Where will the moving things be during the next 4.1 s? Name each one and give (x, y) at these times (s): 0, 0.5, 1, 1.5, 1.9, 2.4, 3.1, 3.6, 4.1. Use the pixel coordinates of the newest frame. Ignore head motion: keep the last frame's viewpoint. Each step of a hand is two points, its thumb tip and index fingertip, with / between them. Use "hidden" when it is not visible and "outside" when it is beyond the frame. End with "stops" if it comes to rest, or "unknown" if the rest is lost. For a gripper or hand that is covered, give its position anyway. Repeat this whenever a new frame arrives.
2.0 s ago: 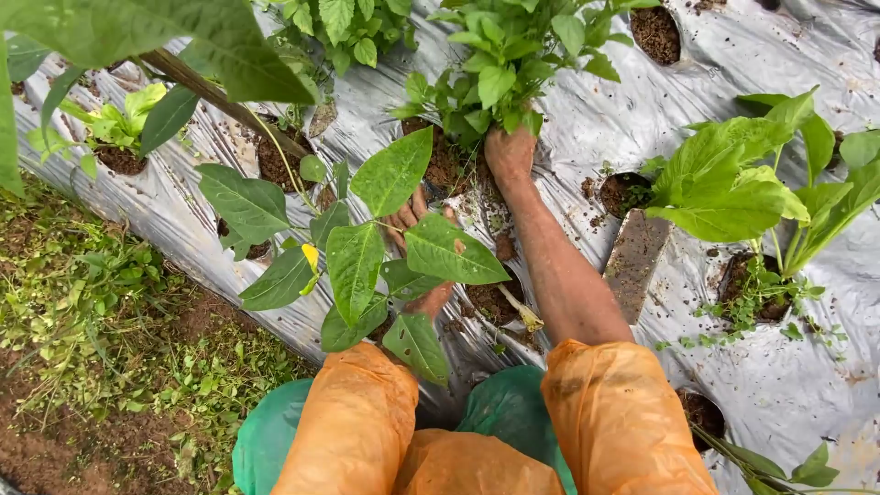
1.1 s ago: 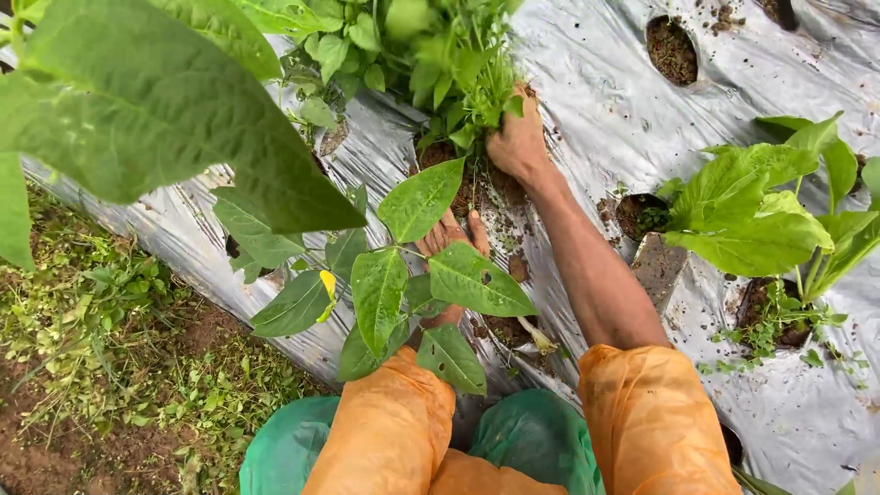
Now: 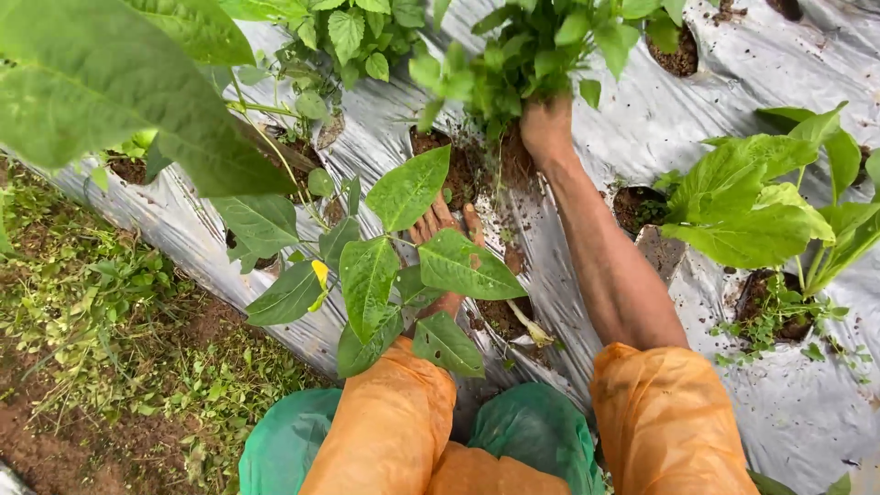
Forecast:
bunch of leafy greens: (536, 58) (545, 25) (689, 39) (601, 134) (486, 268) (447, 269) outside outside outside
machete with wooden handle: (660, 256) (660, 256) (660, 256) (660, 256) (660, 256) (660, 256) (625, 375) outside outside
left hand: (473, 202)/(430, 191) (477, 198)/(435, 183) (480, 207)/(444, 199) (460, 239)/(429, 209) (443, 361)/(417, 304) (415, 371)/(392, 340) outside outside outside
right hand: (509, 117)/(514, 110) (505, 94)/(509, 84) (586, 125)/(587, 112) (510, 243)/(515, 219) (423, 363)/(428, 338) (561, 352)/(574, 327) (610, 472)/(619, 457) outside outside

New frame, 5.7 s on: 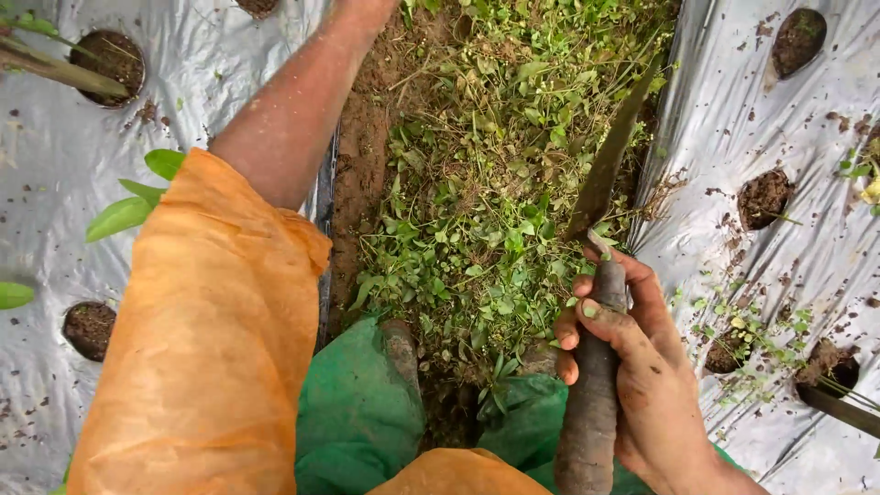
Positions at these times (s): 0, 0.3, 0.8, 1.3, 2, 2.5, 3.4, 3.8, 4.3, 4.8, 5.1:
bunch of leafy greens: hidden hidden hidden (690, 170) (605, 126) (542, 71) outside outside outside outside (534, 220)
machete with wooden handle: (598, 220) (556, 258) (614, 363) (776, 341) (771, 387) stops
right hand: (588, 310)/(598, 261) (555, 332)/(562, 291) (598, 427)/(613, 361) (730, 383)/(764, 371) outside outside outside outside outside outside outside

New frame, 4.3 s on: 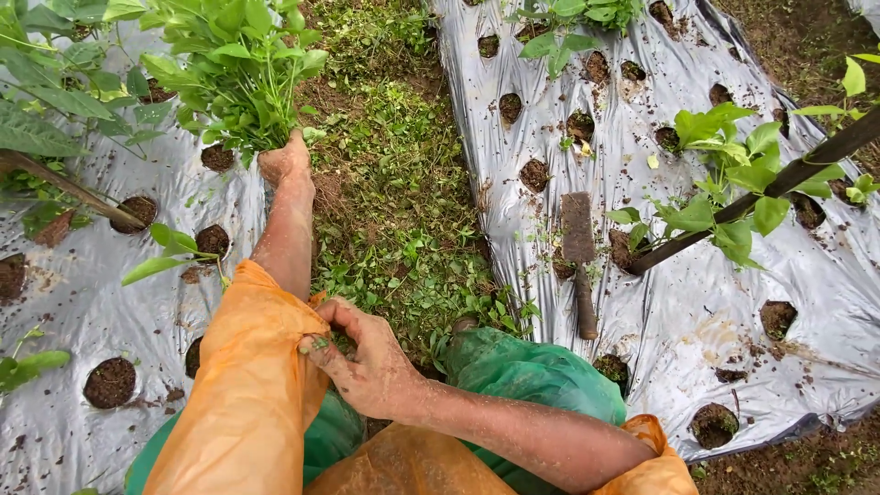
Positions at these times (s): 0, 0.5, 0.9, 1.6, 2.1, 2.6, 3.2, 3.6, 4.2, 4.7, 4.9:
bunch of leafy greens: (241, 76) (310, 101) (407, 223) (393, 246) (369, 162) (198, 56) (160, 82) (179, 79) (331, 140) (369, 172) (372, 181)
left hand: (297, 129)/(268, 159) (337, 173)/(324, 195) (357, 258)/(351, 257) (344, 276)/(340, 272) (336, 220)/(327, 224) (258, 70)/(260, 96) (230, 88)/(241, 108) (246, 95)/(241, 126) (354, 189)/(327, 209) (368, 226)/(374, 223) (387, 229)/(371, 236)
right hand: (307, 336)/(313, 335) (329, 337)/(312, 314) (271, 405)/(280, 382) (238, 421)/(261, 404) (318, 308)/(308, 296) (285, 367)/(275, 338) (306, 354)/(295, 331) (314, 371)/(329, 374) (373, 243)/(380, 216) (404, 242)/(408, 237) (411, 239)/(413, 239)

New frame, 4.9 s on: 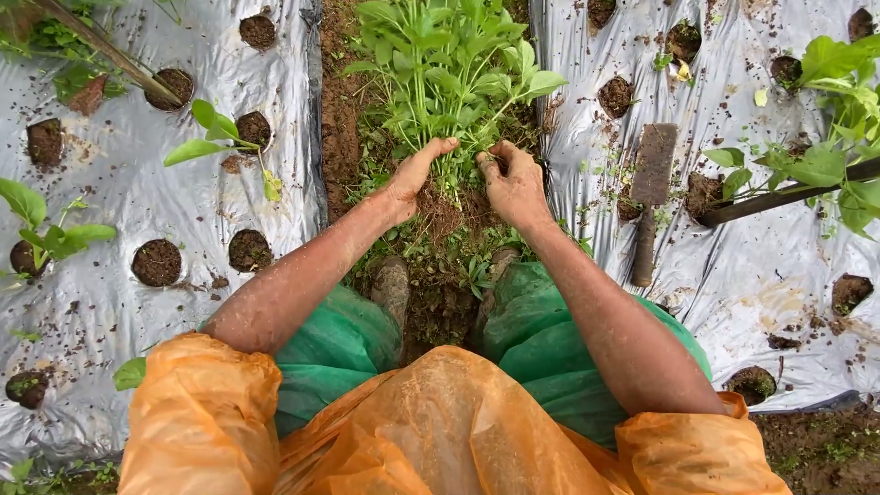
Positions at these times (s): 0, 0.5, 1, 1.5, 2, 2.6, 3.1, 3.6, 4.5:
bunch of leafy greens: (447, 80) (431, 89) (388, 98) (253, 122) (322, 113) (395, 112) (411, 114) (440, 114) (455, 115)
left hand: (463, 141)/(434, 147) (450, 160)/(420, 168) (384, 161)/(370, 161) (307, 135)/(297, 152) (370, 134)/(364, 141) (422, 140)/(421, 147) (416, 168)/(405, 164) (454, 164)/(406, 144) (452, 206)/(450, 194)
right hand: (480, 156)/(481, 157) (471, 151)/(468, 161) (548, 86)/(547, 83) (432, 141)/(425, 138) (434, 155)/(433, 150) (415, 196)/(446, 159) (424, 193)/(449, 149) (435, 204)/(477, 155) (440, 169)/(497, 143)

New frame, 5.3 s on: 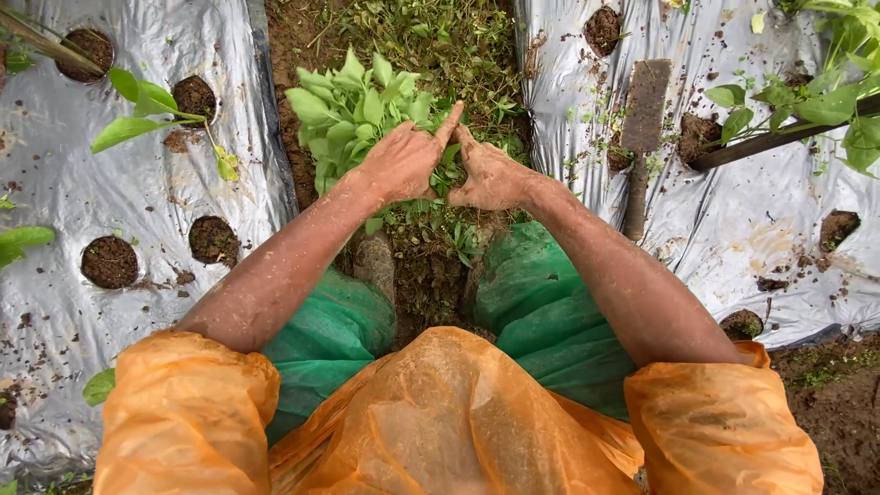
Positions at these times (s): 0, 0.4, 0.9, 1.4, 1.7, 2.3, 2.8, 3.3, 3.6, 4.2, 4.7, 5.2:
bunch of leafy greens: (364, 124) (330, 158) (362, 177) (368, 176) (351, 179) (356, 182) (344, 185) (286, 139) (263, 128) (290, 137) (405, 177) (372, 178)
machete with wooden handle: (642, 135) (642, 135) (635, 143) (602, 45) (457, 68) (427, 122) (430, 98) (432, 97) (426, 93) (434, 92) (482, 47) (424, 86)
left hand: (420, 188)/(460, 114) (409, 143)/(398, 131) (395, 118)/(376, 117) (392, 101)/(378, 103) (383, 107)/(370, 109) (385, 111)/(372, 103) (412, 126)/(398, 116) (389, 117)/(378, 90) (376, 109)/(373, 89) (413, 123)/(410, 107) (417, 84)/(402, 89) (386, 64)/(381, 81)
right hand: (437, 203)/(449, 122) (596, 103)/(602, 93) (618, 208)/(652, 200) (589, 130)/(601, 124) (499, 161)/(504, 140) (478, 179)/(484, 166) (490, 166)/(492, 164) (485, 168)/(485, 162) (484, 169)/(483, 163) (482, 164)/(484, 160) (505, 133)/(505, 122) (480, 153)/(485, 145)

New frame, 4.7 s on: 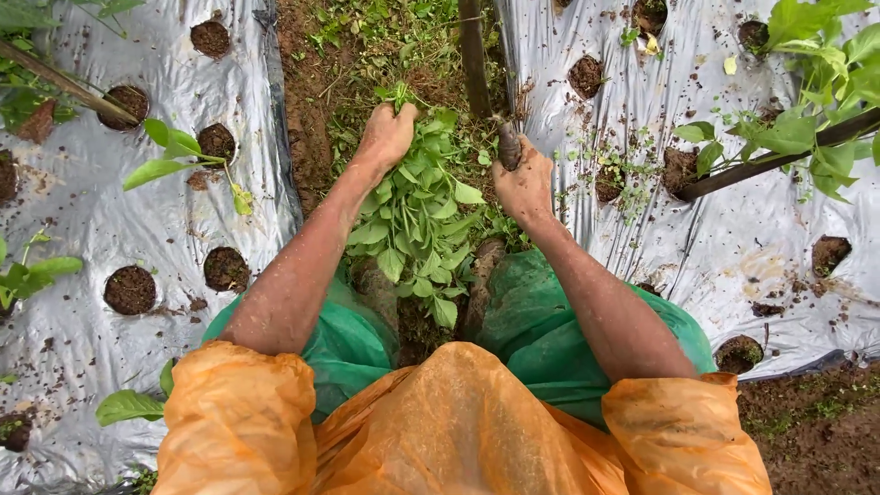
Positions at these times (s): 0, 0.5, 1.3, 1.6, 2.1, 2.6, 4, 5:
bunch of leafy greens: (413, 206) (382, 207) (407, 201) (395, 198) (411, 226) (391, 236) (335, 199) (291, 133)
machete with wooden handle: (478, 89) (428, 123) (436, 98) (520, 66) (528, 75) (495, 67) (472, 102) (444, 97)
left hand: (422, 123)/(410, 128) (395, 107)/(391, 121) (397, 114)/(393, 131) (437, 145)/(427, 143) (469, 153)/(439, 116) (456, 181)/(423, 163) (404, 147)/(399, 117) (386, 126)/(387, 78)
right hand: (503, 164)/(503, 154) (480, 182)/(485, 175) (475, 172)/(474, 167) (461, 127)/(461, 123) (466, 139)/(479, 152) (452, 140)/(467, 141) (489, 175)/(494, 178) (485, 162)/(487, 164)

